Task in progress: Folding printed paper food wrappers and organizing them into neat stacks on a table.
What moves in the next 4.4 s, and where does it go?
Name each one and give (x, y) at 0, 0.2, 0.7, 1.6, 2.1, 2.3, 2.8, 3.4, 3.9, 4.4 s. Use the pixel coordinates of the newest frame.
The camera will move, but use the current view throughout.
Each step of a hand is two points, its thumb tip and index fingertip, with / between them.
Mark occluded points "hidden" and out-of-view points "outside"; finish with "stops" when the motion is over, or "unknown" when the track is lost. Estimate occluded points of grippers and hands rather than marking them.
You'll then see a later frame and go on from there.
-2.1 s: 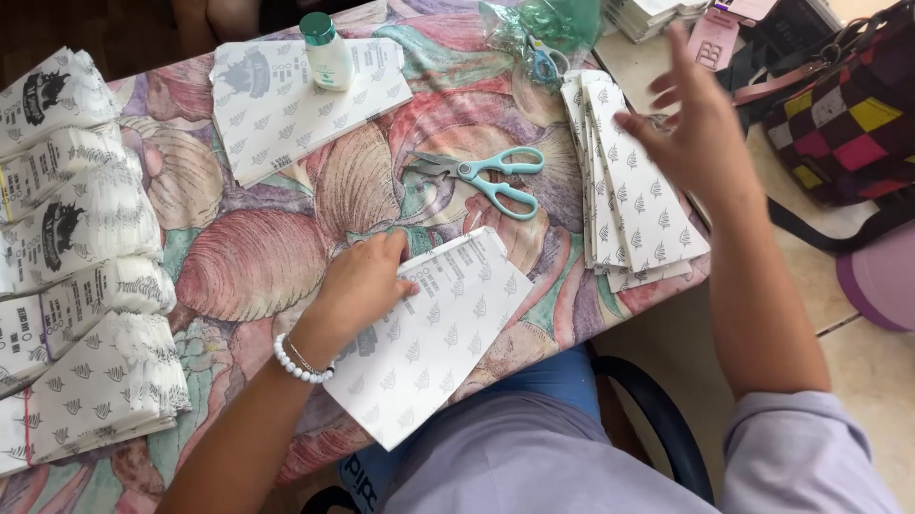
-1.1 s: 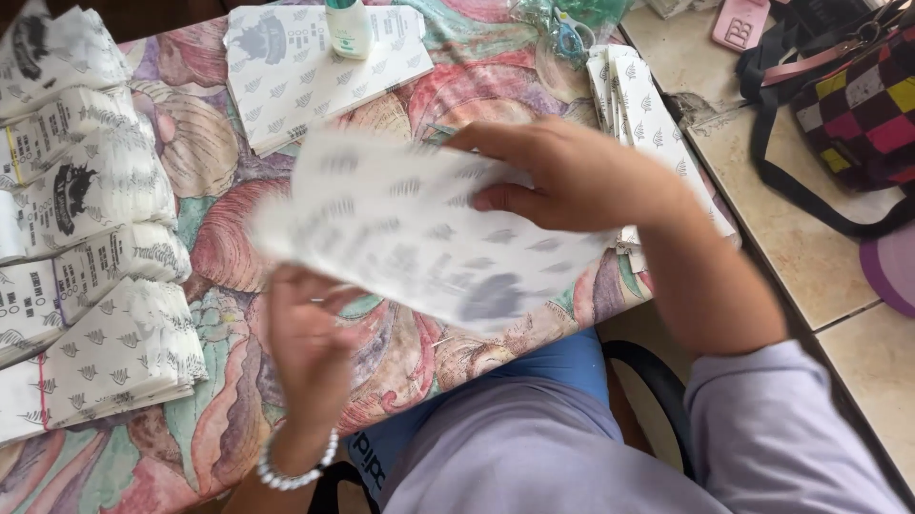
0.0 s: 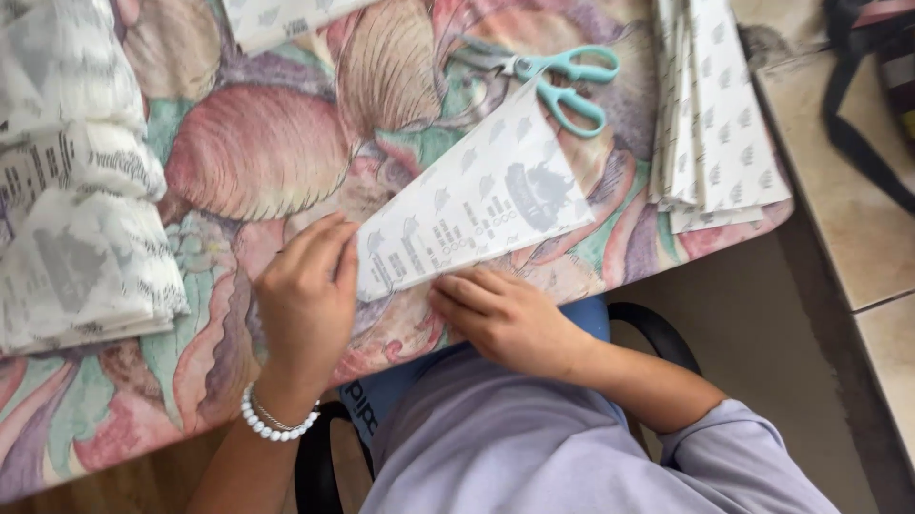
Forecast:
white leaf-print paper wrapper: (479, 200) (487, 199) (480, 216) (484, 220) (486, 213) (485, 213) (486, 213) (487, 213) (500, 204) (485, 215)
left hand: (351, 239)/(353, 227) (380, 280)/(388, 265) (396, 294)/(392, 274) (381, 294)/(383, 289) (384, 290)/(387, 284) (386, 293)/(386, 287) (388, 290)/(386, 289) (383, 291)/(386, 292) (384, 295)/(387, 292) (363, 302)/(423, 262)
right hand: (444, 318)/(433, 300) (440, 317)/(425, 297) (437, 313)/(426, 293) (440, 308)/(434, 302) (454, 268)/(452, 270) (485, 257)/(480, 262) (524, 245)/(503, 242) (518, 249)/(507, 244) (435, 260)/(401, 232) (572, 149)/(544, 141)

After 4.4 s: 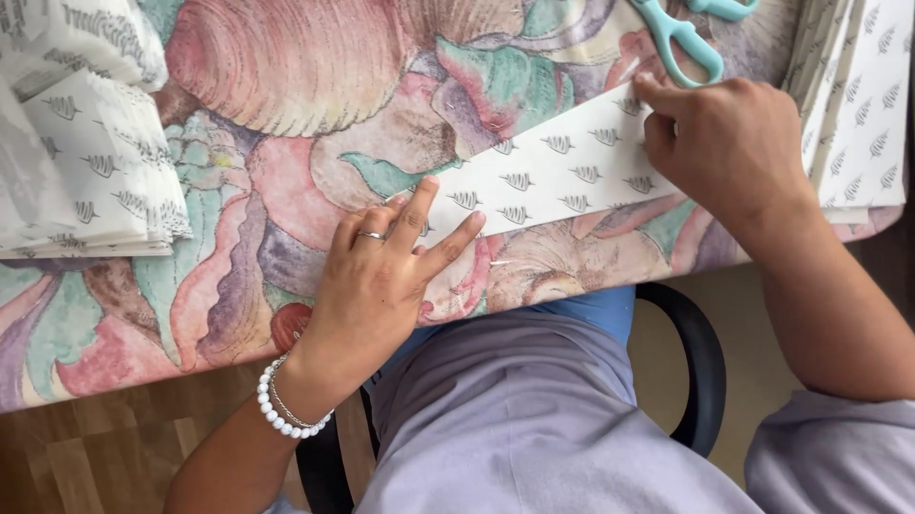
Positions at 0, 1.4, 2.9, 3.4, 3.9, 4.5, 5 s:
white leaf-print paper wrapper: (558, 168) (563, 150) (558, 192) (506, 208) (522, 170) (568, 178) (548, 193)
left hand: (401, 251)/(481, 216) (434, 255)/(484, 231) (467, 206)/(456, 210) (381, 241)/(376, 246) (390, 218)/(386, 206) (451, 299)/(452, 182) (391, 238)/(385, 221)
right hand: (677, 102)/(639, 86) (505, 221)/(485, 149) (534, 218)/(545, 164) (713, 107)/(716, 117) (654, 135)/(668, 60) (714, 166)/(729, 114) (680, 200)/(665, 120)

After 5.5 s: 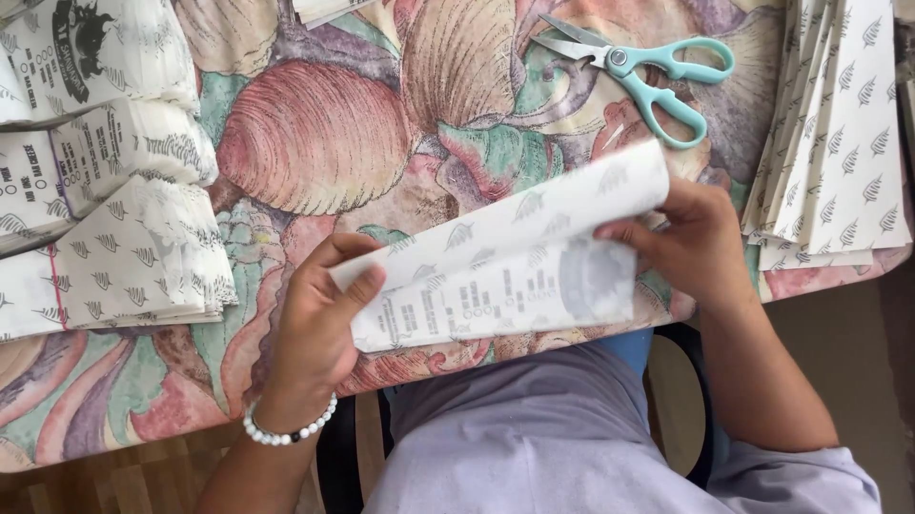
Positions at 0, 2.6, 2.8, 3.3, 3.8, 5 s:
white leaf-print paper wrapper: (500, 257) (527, 257) (530, 279) (531, 282) (545, 314) (600, 214)
left hand: (380, 272)/(376, 253) (430, 334)/(425, 321) (423, 332)/(410, 328) (436, 362)/(411, 321) (428, 350)/(421, 329) (546, 301)/(513, 263)
right hand: (602, 233)/(612, 204) (788, 308)/(704, 240) (650, 263)/(631, 246) (656, 327)/(587, 265) (484, 322)/(478, 277) (587, 270)/(561, 214)

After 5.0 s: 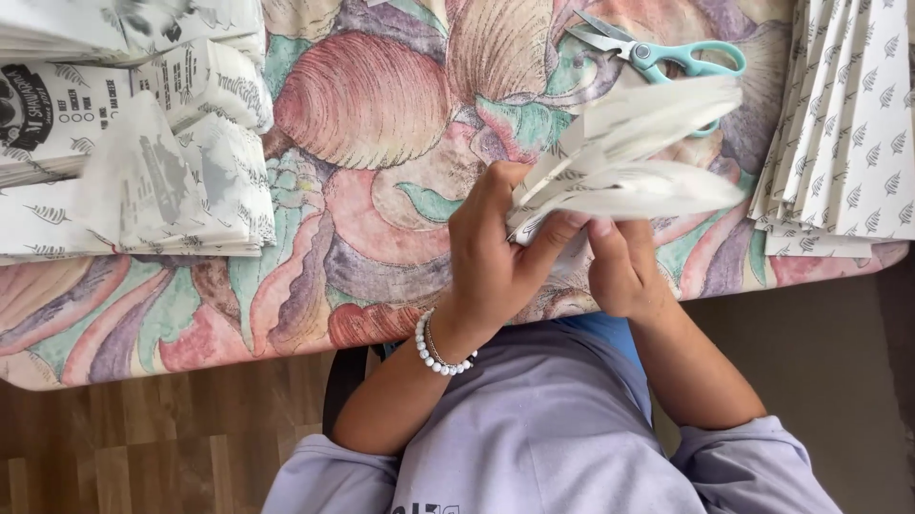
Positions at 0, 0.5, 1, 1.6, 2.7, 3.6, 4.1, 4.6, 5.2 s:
white leaf-print paper wrapper: (622, 157) (528, 161) (521, 147) (529, 139) (526, 142) (540, 135) (535, 136) (548, 130) (564, 120)
bunch of folded leaf-print wrappers: (865, 121) (865, 121) (865, 121) (865, 121) (865, 121) (865, 121) (865, 121) (865, 121) (858, 97)
light blue scissors: (658, 59) (658, 59) (658, 59) (658, 59) (658, 59) (655, 64) (660, 112) (533, 140) (533, 140)
left hand: (574, 216)/(543, 192) (472, 224)/(377, 165) (463, 195)/(455, 153) (433, 173)/(473, 168) (439, 192)/(454, 185) (444, 196)/(474, 176) (446, 179)/(468, 171) (448, 188)/(477, 169) (505, 184)/(512, 159)
right hand: (605, 219)/(584, 171) (557, 125)/(524, 111) (539, 192)/(494, 94) (533, 187)/(540, 179) (597, 181)/(570, 184) (652, 97)/(659, 43) (651, 95)/(656, 75) (696, 97)/(749, 68) (828, 138)/(830, 135)

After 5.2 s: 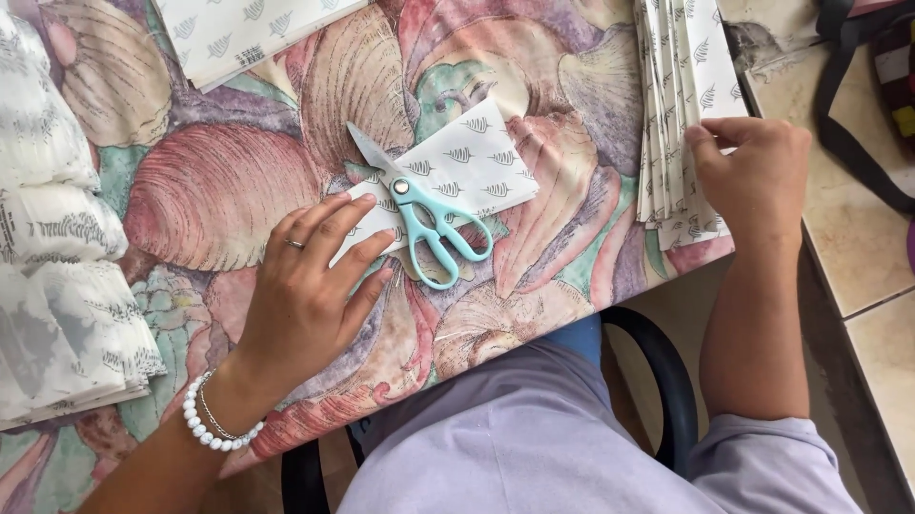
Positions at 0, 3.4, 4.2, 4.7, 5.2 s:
bunch of folded leaf-print wrappers: (708, 93) (464, 320) (463, 329) (440, 334) (409, 355)
left hand: (388, 266)/(389, 237) (375, 393)/(340, 349) (373, 392)/(372, 366) (364, 391)/(349, 372) (350, 397)/(312, 375)
right hand: (696, 128)/(697, 124) (623, 230)/(621, 204) unknown

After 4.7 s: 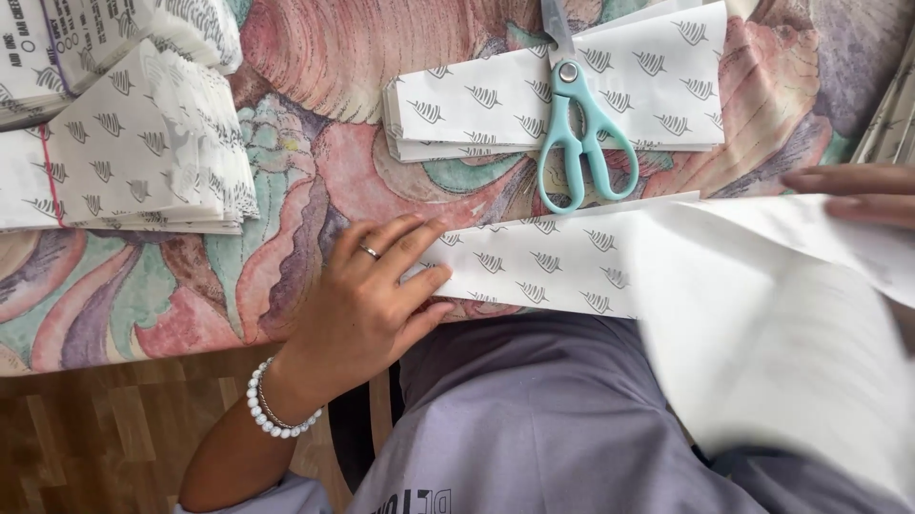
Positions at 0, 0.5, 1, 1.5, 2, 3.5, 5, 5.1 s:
bunch of folded leaf-print wrappers: (600, 257) (563, 273) (590, 283) (566, 281) (557, 284) (409, 171) (755, 92) (874, 70)
left hand: (452, 300)/(442, 275) (434, 302)/(404, 267) (497, 341)/(462, 282) (493, 320)/(464, 287) (508, 311)/(510, 228) (453, 281)/(427, 175) (747, 223)/(666, 73) (776, 235)/(716, 115)
right hand: (836, 284)/(814, 212) (689, 257)/(663, 246) (693, 283)/(670, 251) (762, 409)/(675, 338) (509, 276)/(508, 198) (553, 262)/(558, 204) (710, 201)/(764, 124) (731, 187)/(766, 149)

